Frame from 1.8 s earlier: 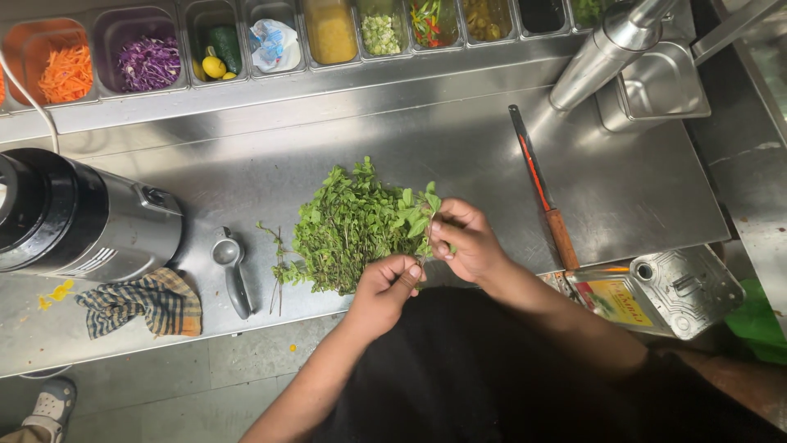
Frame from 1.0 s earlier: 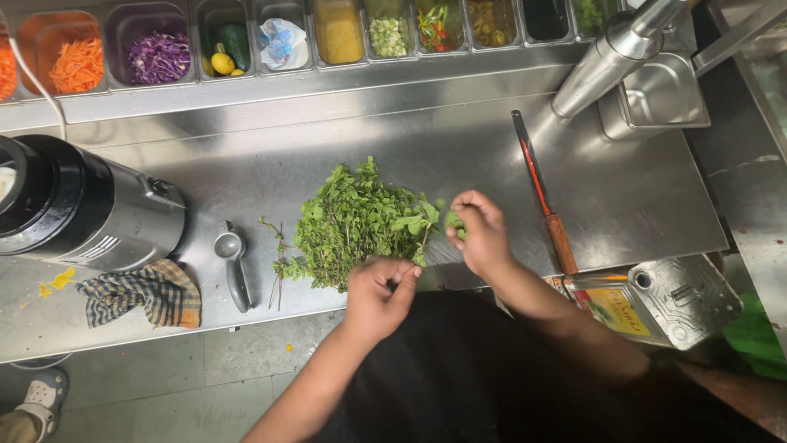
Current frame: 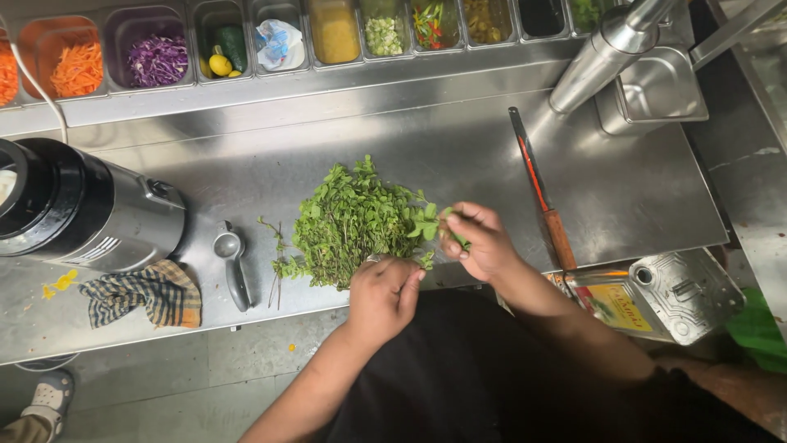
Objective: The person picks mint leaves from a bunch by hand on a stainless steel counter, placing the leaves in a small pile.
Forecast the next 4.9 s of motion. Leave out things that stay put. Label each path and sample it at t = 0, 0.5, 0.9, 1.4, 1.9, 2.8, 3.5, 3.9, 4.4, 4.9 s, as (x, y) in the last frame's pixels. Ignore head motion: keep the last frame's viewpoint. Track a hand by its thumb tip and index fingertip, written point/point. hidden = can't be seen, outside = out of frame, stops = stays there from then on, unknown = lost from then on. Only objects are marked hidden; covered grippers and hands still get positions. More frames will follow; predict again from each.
mint sprig: (425, 231) (428, 236) (429, 244) (422, 232) (430, 233) (415, 253) stops
handful of mint leaves: (459, 236) (465, 224) (454, 234) (492, 222) (461, 248) (467, 254) (448, 250) (443, 250) (444, 251) (442, 244)
left hand: (418, 273)/(414, 275) (416, 277)/(413, 276) (422, 283)/(415, 280) (412, 272)/(409, 270) (418, 268)/(414, 256) (413, 265)/(417, 257) (413, 261)/(411, 260) (411, 259)/(409, 259) (413, 260)/(407, 255) (413, 263)/(410, 261)
right hand: (455, 217)/(447, 218) (449, 230)/(450, 221) (437, 243)/(440, 239) (490, 214)/(490, 212) (437, 251)/(435, 250) (432, 258)/(435, 238) (434, 257)/(431, 254) (430, 261)/(425, 255) (424, 265)/(419, 254) (431, 249)/(426, 242)

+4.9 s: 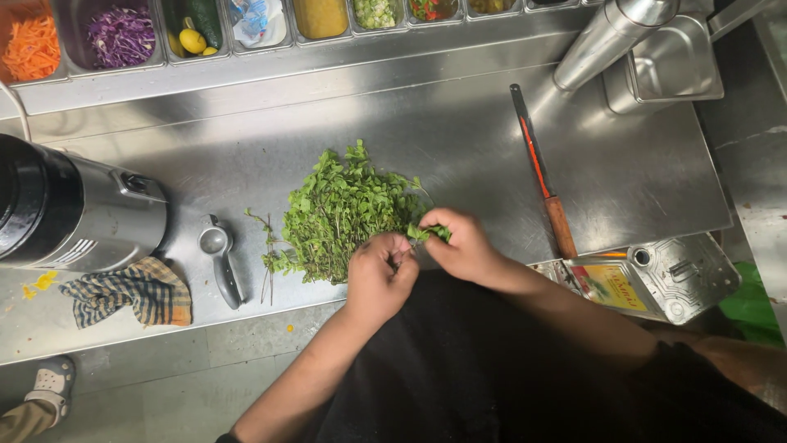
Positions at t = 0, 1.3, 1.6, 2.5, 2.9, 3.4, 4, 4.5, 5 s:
mint sprig: (413, 239) (363, 245) (268, 247) hidden hidden hidden hidden hidden hidden
mint sprig: hidden hidden hidden (387, 188) (457, 201) (474, 215) (481, 242) (482, 234) (455, 207)
handful of mint leaves: (438, 233) (478, 221) (454, 212) (454, 239) (487, 213) (524, 234) (509, 263) (501, 251) (496, 222)
left hand: (409, 255)/(404, 253) (361, 245)/(366, 245) (249, 218)/(247, 220) (412, 216)/(415, 211) (456, 220)/(459, 227) (489, 237)/(497, 243) (489, 268)/(498, 279) (470, 259)/(480, 269) (447, 238)/(448, 247)
right hand: (427, 238)/(421, 230) (475, 206)/(468, 204) (441, 215)/(444, 215) (436, 246)/(432, 247) (459, 215)/(464, 211) (519, 210)/(510, 213) (497, 245)/(489, 247) (488, 230)/(486, 236) (493, 202)/(486, 204)

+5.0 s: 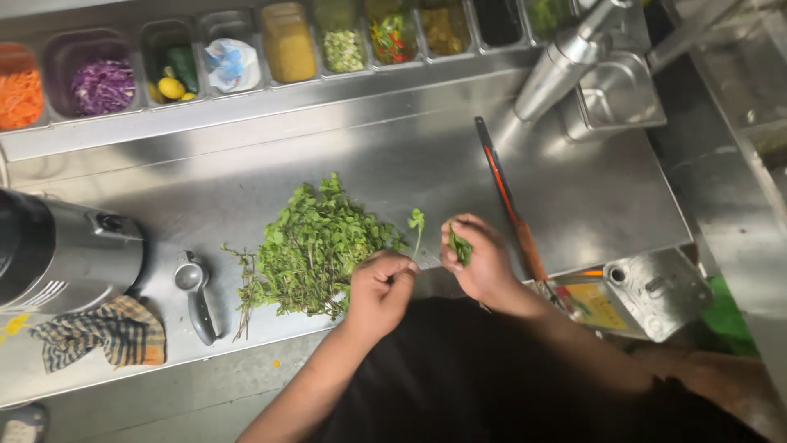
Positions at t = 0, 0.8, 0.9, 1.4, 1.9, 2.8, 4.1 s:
mint sprig: (417, 236) (394, 244) (397, 246) (382, 264) (375, 279) (236, 273) hidden
handful of mint leaves: (460, 247) (429, 246) (431, 246) (433, 261) (423, 277) (455, 260) (453, 268)
left hand: (410, 267)/(413, 274) (383, 284)/(377, 288) (381, 284)/(376, 289) (371, 291)/(379, 302) (351, 282)/(362, 289) (254, 265)/(251, 272) (352, 255)/(347, 257)
right hand: (456, 228)/(449, 230) (407, 239)/(410, 244) (414, 234)/(417, 241) (419, 259)/(413, 246) (401, 279)/(395, 277) (450, 238)/(451, 246) (447, 237)/(448, 256)

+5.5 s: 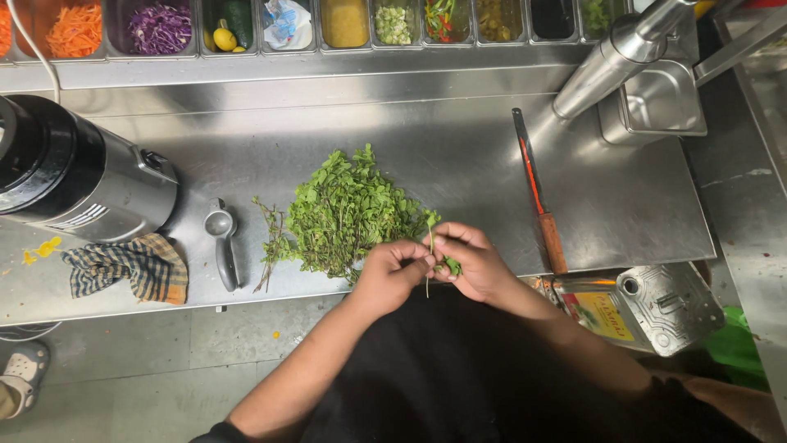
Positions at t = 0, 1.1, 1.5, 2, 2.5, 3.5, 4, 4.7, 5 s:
mint sprig: (430, 241) (419, 259) (310, 231) (266, 226) hidden hidden hidden hidden hidden
mint sprig: hidden hidden hidden hidden hidden (450, 215) (441, 224) (442, 220) (442, 229)
handful of mint leaves: (451, 265) (454, 252) (466, 255) (466, 260) (467, 264) (460, 245) (458, 248) (455, 252) (462, 235)
left hand: (428, 262)/(434, 263) (406, 259)/(402, 273) (328, 230)/(329, 236) (295, 231)/(286, 219) (333, 213)/(333, 213) (420, 250)/(421, 252) (424, 243)/(425, 250) stops
right hand: (440, 239)/(435, 243) (438, 260)/(432, 260) (457, 241)/(455, 240) (456, 248)/(454, 251) (455, 251)/(451, 253) (463, 226)/(455, 227) (451, 223)/(450, 233) stops

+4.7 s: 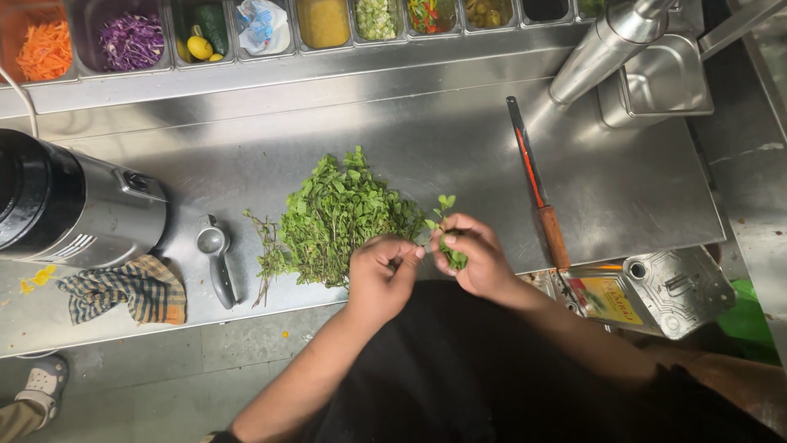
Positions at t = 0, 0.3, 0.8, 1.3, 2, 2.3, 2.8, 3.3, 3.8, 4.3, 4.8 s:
mint sprig: (438, 221) (438, 231) (442, 224) (442, 231) (439, 248) (430, 242) (256, 233) hidden hidden hidden hidden
mint sprig: hidden hidden hidden hidden hidden hidden hidden hidden (333, 204) (360, 192) (351, 202)
handful of mint leaves: (454, 253) (461, 234) (452, 251) (458, 243) (464, 247) (472, 248) (482, 243) (473, 244) (476, 246) (448, 262) (439, 260)
left hand: (419, 250)/(414, 258) (421, 249)/(417, 257) (421, 249)/(426, 256) (422, 255)/(421, 263) (421, 261)/(418, 269) (409, 253)/(409, 261) (258, 232)/(256, 234) (336, 232)/(329, 232) (335, 228)/(332, 231) (361, 234)/(362, 235) (348, 226)/(349, 228)
right hand: (450, 233)/(445, 233) (445, 229)/(444, 232) (450, 230)/(437, 227) (461, 224)/(449, 223) (460, 223)/(451, 227) (467, 215)/(470, 220) (486, 221)/(481, 230) (475, 214)/(470, 233) (475, 215)/(473, 235) (429, 245)/(420, 244) (418, 245)/(412, 246)

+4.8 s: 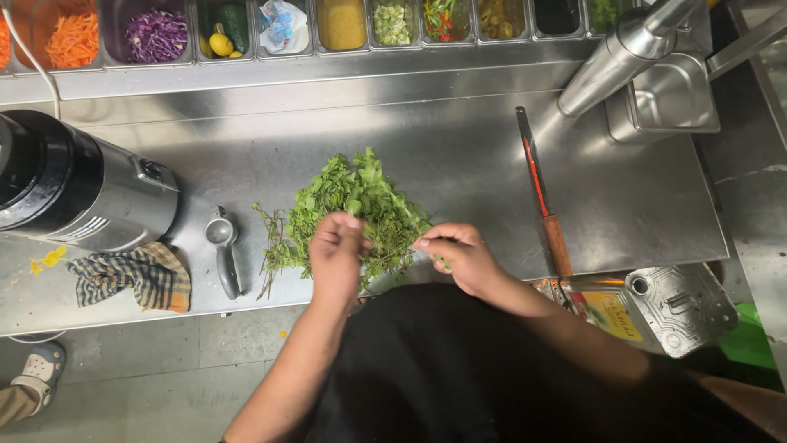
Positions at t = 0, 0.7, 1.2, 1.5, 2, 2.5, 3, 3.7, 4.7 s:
mint sprig: (360, 199) (444, 193) (410, 211) (432, 223) (438, 235) (428, 233) (439, 239) (445, 246) hidden
handful of mint leaves: (444, 261) (457, 254) (451, 244) (457, 239) (466, 223) (453, 236) (455, 244) (466, 246) (462, 245)
left hand: (356, 223)/(358, 225) (350, 229)/(348, 224) (414, 247)/(414, 249) (427, 259)/(427, 259) (426, 262)/(425, 264) (423, 265)/(419, 265) (425, 270)/(426, 272) (426, 275)/(427, 277) (369, 232)/(356, 230)
right hand: (424, 245)/(418, 246) (444, 231)/(438, 230) (425, 246)/(423, 242) (435, 234)/(435, 240) (457, 216)/(454, 221) (433, 234)/(434, 236) (455, 222)/(446, 222) (462, 221)/(463, 221) (464, 236)/(459, 234)

